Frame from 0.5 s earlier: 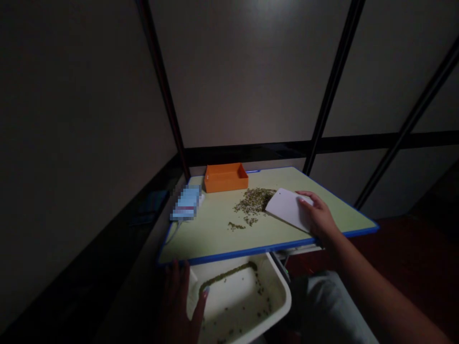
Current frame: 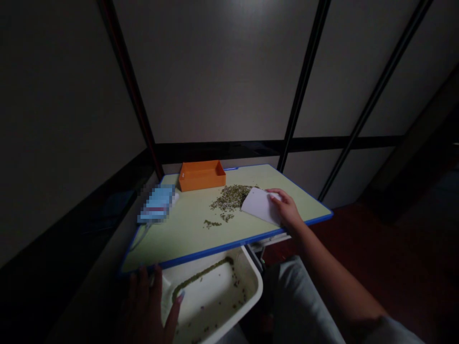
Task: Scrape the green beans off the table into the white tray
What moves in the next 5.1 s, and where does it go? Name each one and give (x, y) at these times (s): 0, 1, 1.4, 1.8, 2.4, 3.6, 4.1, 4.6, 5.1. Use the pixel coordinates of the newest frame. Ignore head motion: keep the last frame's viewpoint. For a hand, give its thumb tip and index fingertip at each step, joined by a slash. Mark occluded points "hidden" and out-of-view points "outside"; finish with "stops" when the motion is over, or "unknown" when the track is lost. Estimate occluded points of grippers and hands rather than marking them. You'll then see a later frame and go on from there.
white plastic scraper: (262, 205) (239, 213) (238, 214) (239, 214) (238, 215) (237, 218) (237, 223) stops
right hand: (270, 196)/(268, 192) (247, 202)/(245, 199) (246, 203)/(244, 200) (246, 204)/(244, 200) (245, 205)/(244, 201) (244, 207)/(242, 203) (242, 210)/(240, 206) stops

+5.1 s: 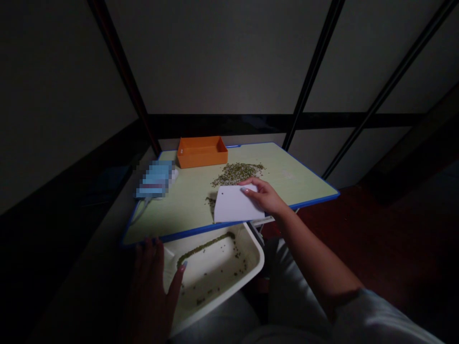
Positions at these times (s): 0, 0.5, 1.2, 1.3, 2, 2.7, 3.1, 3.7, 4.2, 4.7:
white plastic scraper: (237, 204) (240, 194) (239, 194) (239, 194) (228, 194) (225, 202) (225, 204) (225, 198) (218, 206) (221, 203)
right hand: (242, 190)/(240, 187) (250, 182)/(249, 179) (247, 182)/(245, 180) (247, 183)/(245, 180) (232, 184)/(231, 179) (229, 191)/(227, 186) (228, 192)/(226, 188) (230, 187)/(228, 183) (222, 195)/(219, 189) (229, 190)/(228, 184)

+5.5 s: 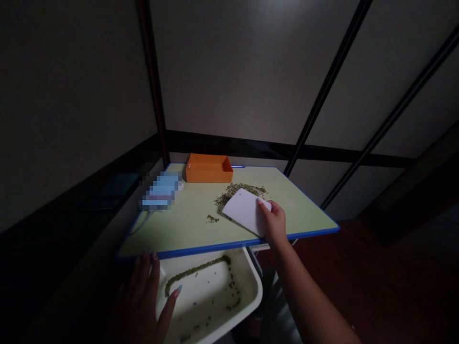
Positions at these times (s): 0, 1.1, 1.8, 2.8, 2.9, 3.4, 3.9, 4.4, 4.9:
white plastic scraper: (245, 211) (241, 214) (239, 216) (236, 220) (236, 219) (233, 220) (236, 209) (227, 210) (221, 214)
right hand: (259, 201)/(262, 210) (250, 203)/(255, 210) (249, 206)/(253, 211) (245, 208)/(250, 213) (242, 207)/(248, 213) (243, 207)/(249, 212) (246, 198)/(249, 201) (236, 200)/(240, 202) (231, 203)/(235, 204)

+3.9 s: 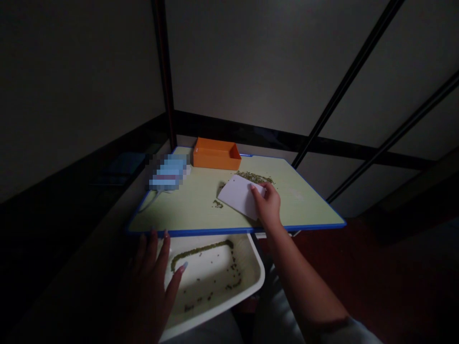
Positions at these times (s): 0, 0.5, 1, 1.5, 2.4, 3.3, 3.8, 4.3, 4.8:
white plastic scraper: (241, 196) (232, 196) (226, 200) (239, 200) (245, 209) (242, 205) stops
right hand: (252, 186)/(255, 189) (242, 187)/(246, 189) (237, 190)/(241, 191) (252, 190)/(255, 192) (257, 197)/(260, 200) (251, 195)/(255, 196) stops

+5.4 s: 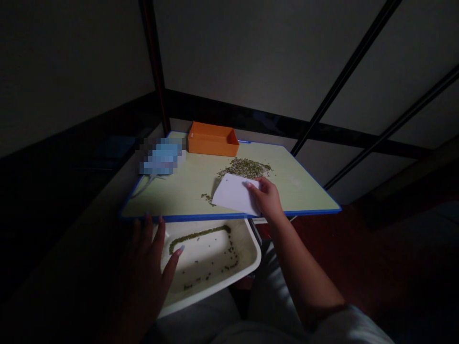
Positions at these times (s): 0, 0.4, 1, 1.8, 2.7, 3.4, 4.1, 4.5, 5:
right hand: (247, 183)/(250, 184) (244, 186)/(248, 185) (246, 185)/(249, 184) (237, 182)/(241, 182) (252, 178)/(255, 180) (256, 188)/(259, 191) (256, 188)/(258, 191) (250, 190)/(252, 192) (252, 187)/(255, 191)

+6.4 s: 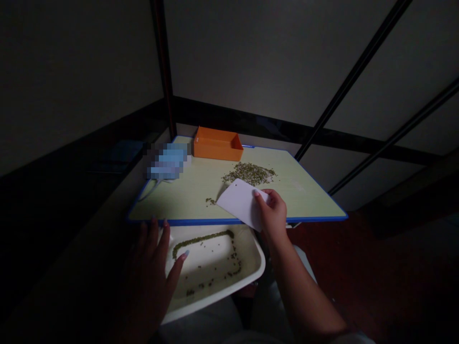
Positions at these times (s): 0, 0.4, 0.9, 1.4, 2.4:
right hand: (256, 192)/(258, 195) (254, 191)/(256, 194) (254, 192)/(256, 195) (252, 189)/(255, 192) (245, 190)/(249, 191)

